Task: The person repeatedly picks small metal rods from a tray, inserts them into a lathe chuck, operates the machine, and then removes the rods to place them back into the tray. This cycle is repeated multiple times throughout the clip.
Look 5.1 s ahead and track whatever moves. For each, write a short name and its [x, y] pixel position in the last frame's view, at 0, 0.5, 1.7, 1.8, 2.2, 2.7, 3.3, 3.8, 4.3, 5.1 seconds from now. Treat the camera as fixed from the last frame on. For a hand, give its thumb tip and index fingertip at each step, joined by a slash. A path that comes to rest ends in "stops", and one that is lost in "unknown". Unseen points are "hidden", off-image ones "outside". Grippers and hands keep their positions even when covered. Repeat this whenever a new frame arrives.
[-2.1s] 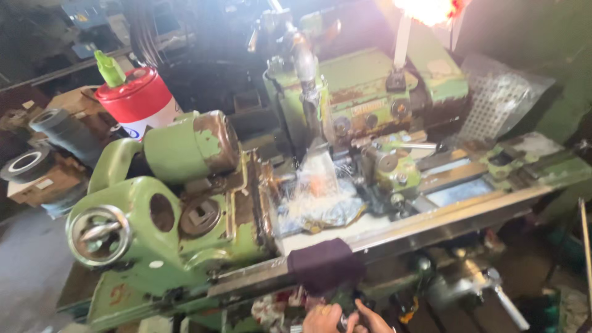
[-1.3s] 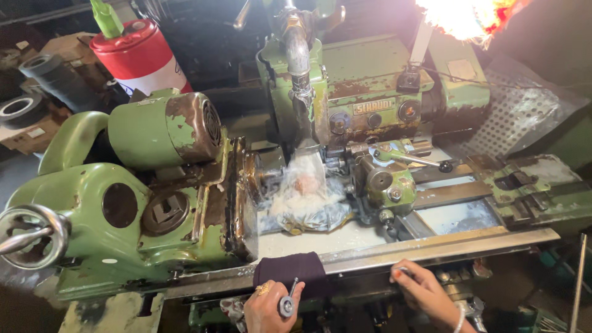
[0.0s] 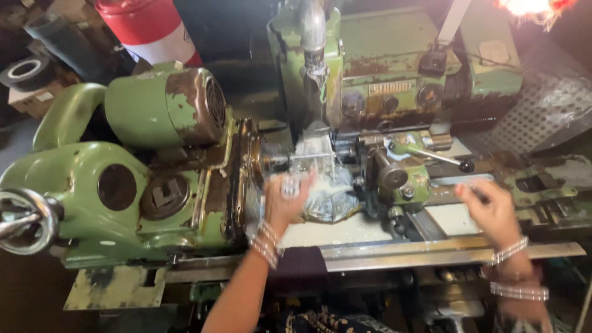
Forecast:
tailstock lever with black knob: [435, 157] [423, 154] [427, 152] [426, 151] [425, 152] [426, 152] [420, 156] [426, 148] [426, 148] [428, 154]
small steel rod: [312, 155] [312, 155] [315, 154] [315, 154] [314, 154] [314, 154] [314, 163] [314, 170] [312, 170] hidden
metal ring clamp (drive dog): [290, 187] hidden hidden hidden hidden hidden [288, 154] [290, 160] stops
left hand: [312, 180]/[303, 194] [309, 143]/[314, 150] [298, 145]/[302, 148] [298, 146]/[301, 146] [297, 145]/[301, 149] [297, 144]/[301, 146] [289, 140]/[295, 143] [284, 146]/[291, 149] [283, 146]/[294, 147] [284, 148]/[295, 147]
right hand: [463, 193]/[459, 191] [450, 155]/[445, 152] [456, 162]/[452, 153] [455, 161]/[453, 153] [455, 162]/[452, 154] [455, 160]/[451, 152] [446, 162]/[448, 164] [455, 155]/[452, 149] [455, 154]/[452, 151] [450, 175]/[448, 161]

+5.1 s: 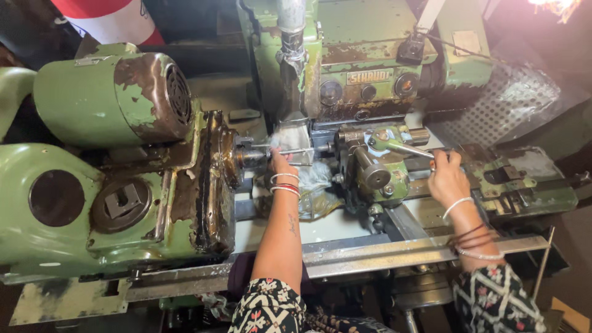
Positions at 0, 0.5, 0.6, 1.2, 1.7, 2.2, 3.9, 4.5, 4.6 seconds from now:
metal ring clamp (drive dog): hidden hidden hidden outside outside outside [224, 315] [233, 319] [225, 326]
left hand: [265, 141]/[278, 140] [324, 158]/[308, 155] [333, 172]/[314, 161] [99, 325]/[103, 331] outside outside outside outside outside
right hand: [433, 172]/[432, 158] [548, 259]/[552, 257] [492, 261]/[494, 260] [352, 303]/[351, 294] [210, 329]/outside outside [236, 313]/[237, 319] [243, 320]/[245, 327] [233, 329]/outside

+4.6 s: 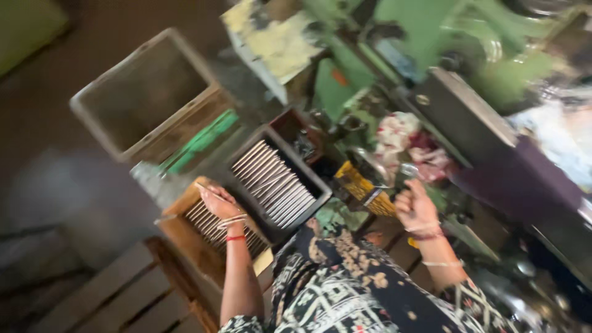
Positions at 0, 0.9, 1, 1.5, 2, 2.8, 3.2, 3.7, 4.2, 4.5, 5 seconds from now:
small steel rod: [212, 192] [432, 151] [431, 162] [456, 189] [478, 214] outside hidden hidden hidden hidden hidden
metal ring clamp (drive dog): [409, 172] [439, 155] [431, 159] [423, 183] [455, 213] outside hidden hidden hidden hidden hidden
left hand: [198, 186]/[211, 186] [431, 148]/[429, 146] [438, 171]/[441, 152] [445, 187]/[428, 181] [481, 218]/[464, 208] outside outside outside outside outside outside
right hand: [412, 180]/[410, 184] [445, 159]/[438, 160] [440, 158]/[431, 165] [434, 184]/[420, 206] [486, 210]/[477, 219] outside outside outside outside stops

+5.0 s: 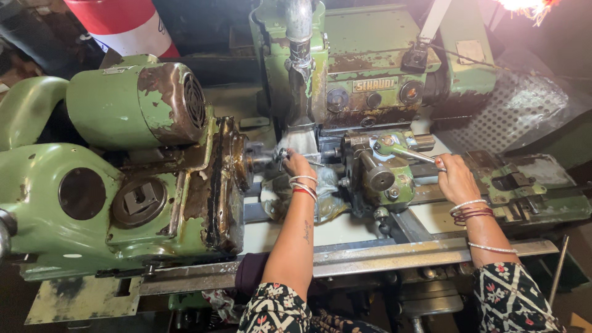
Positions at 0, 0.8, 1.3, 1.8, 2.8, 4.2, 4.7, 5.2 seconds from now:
small steel rod: hidden hidden [306, 164] [302, 156] [295, 160] hidden hidden hidden
metal ring clamp (drive dog): [283, 154] [283, 153] hidden hidden hidden outside [271, 301] [264, 294]
left hand: [285, 147]/[287, 152] [289, 143]/[293, 145] [284, 150]/[289, 152] [276, 147]/[284, 146] [314, 169]/[298, 156] outside/[217, 331] outside outside

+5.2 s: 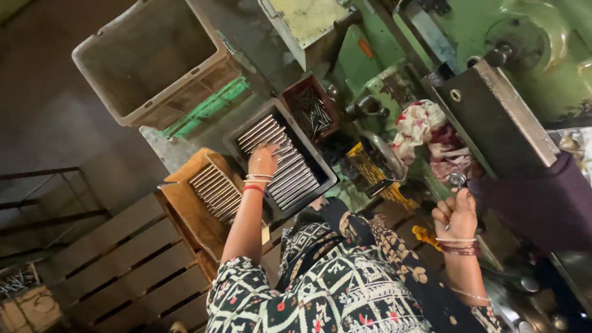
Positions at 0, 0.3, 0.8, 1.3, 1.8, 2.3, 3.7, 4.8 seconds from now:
small steel rod: hidden hidden hidden hidden hidden hidden [426, 173] outside
metal ring clamp (drive dog): [457, 179] [446, 176] [442, 170] [444, 178] [431, 173] [417, 169] [426, 171] outside
left hand: [276, 153]/[278, 144] [275, 166]/[275, 161] [266, 172]/[271, 172] [224, 196]/[223, 196] [236, 210]/[222, 202] [237, 210]/[232, 209] [437, 186]/[441, 169] outside
right hand: [465, 191]/[457, 194] [454, 185]/[449, 190] [447, 179]/[442, 187] [454, 189]/[447, 192] [442, 184]/[434, 187] [428, 178]/[421, 182] [433, 174]/[424, 173] outside

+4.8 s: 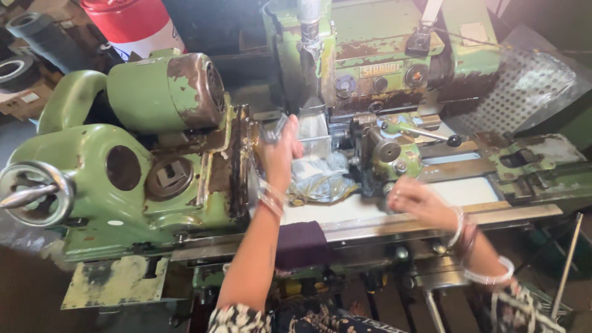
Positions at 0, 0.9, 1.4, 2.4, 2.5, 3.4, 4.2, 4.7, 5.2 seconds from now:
small steel rod: [313, 139] [324, 137] [323, 138] hidden hidden [318, 150] [238, 207] [158, 263] hidden
small steel rod: [280, 127] hidden hidden [316, 140] [316, 141] [315, 140] [309, 139] [309, 139] hidden
metal ring clamp (drive dog): [271, 135] hidden hidden [293, 136] [294, 137] [294, 140] [289, 141] [289, 141] hidden
metal ring clamp (drive dog): hidden [300, 142] [295, 139] hidden hidden hidden hidden [143, 268] [249, 303]
left hand: [289, 126]/[291, 138] [304, 133]/[309, 138] [301, 129]/[303, 132] [296, 123]/[300, 127] [297, 128]/[300, 133] [288, 131]/[298, 130] [341, 148]/[321, 140] [164, 255]/[153, 257] [250, 303]/[237, 299]
right hand: [394, 207]/[394, 207] [448, 144]/[441, 136] [446, 141]/[444, 136] [444, 142]/[450, 143] [444, 148]/[444, 146] [443, 149]/[449, 149] [469, 236]/[471, 235] [378, 265]/[376, 256] [259, 286]/[260, 296]

